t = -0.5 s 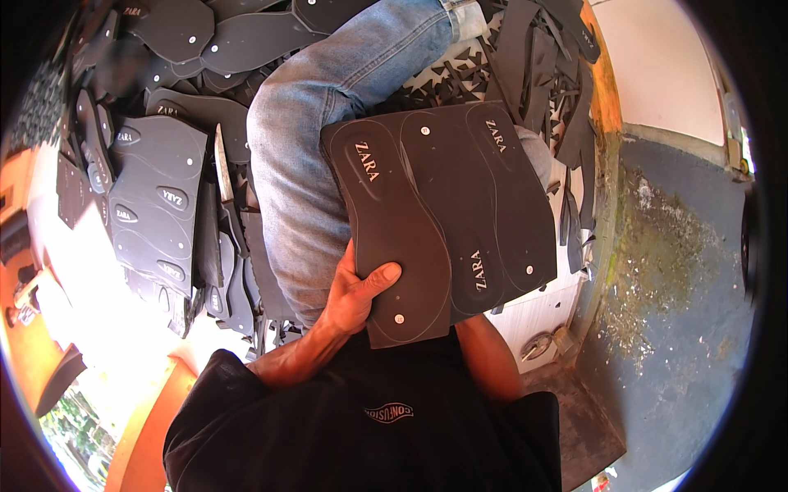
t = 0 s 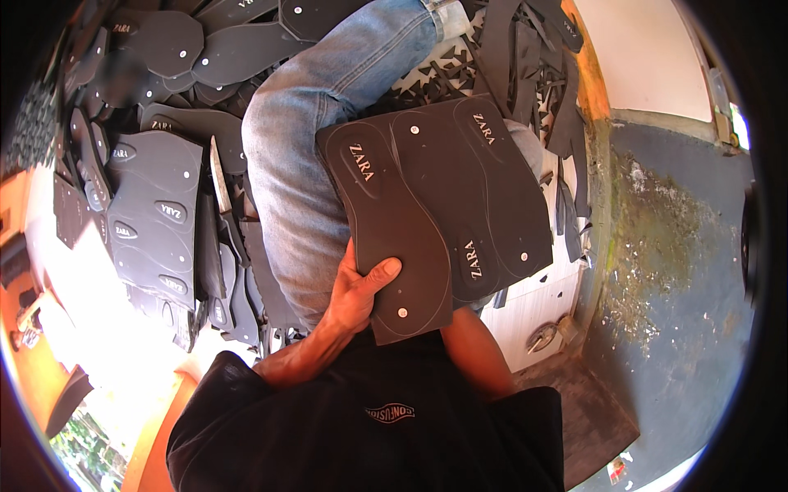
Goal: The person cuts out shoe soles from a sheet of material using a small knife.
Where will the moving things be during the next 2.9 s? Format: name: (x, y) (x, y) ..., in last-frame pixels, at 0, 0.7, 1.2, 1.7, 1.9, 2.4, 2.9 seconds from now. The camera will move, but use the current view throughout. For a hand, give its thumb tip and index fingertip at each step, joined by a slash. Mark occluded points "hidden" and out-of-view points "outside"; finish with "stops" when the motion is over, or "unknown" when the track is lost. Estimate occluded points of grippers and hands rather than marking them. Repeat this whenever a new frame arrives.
dark ZARA sole piece: (385, 237) (376, 244) (338, 207) (343, 272) (366, 285) (373, 281) (383, 284)
dark sheet with two ZARA sole outlines: (474, 197) (501, 169) hidden hidden hidden hidden hidden
small knife with dark handle: hidden hidden (511, 125) (473, 258) (452, 247) (449, 239) (448, 113)
right hand: (408, 236)/(414, 236) (410, 134)/(419, 150) (454, 150)/(464, 165) (455, 255)/(466, 273) (438, 251)/(457, 270) (440, 237)/(454, 255) (431, 156)/(431, 176)

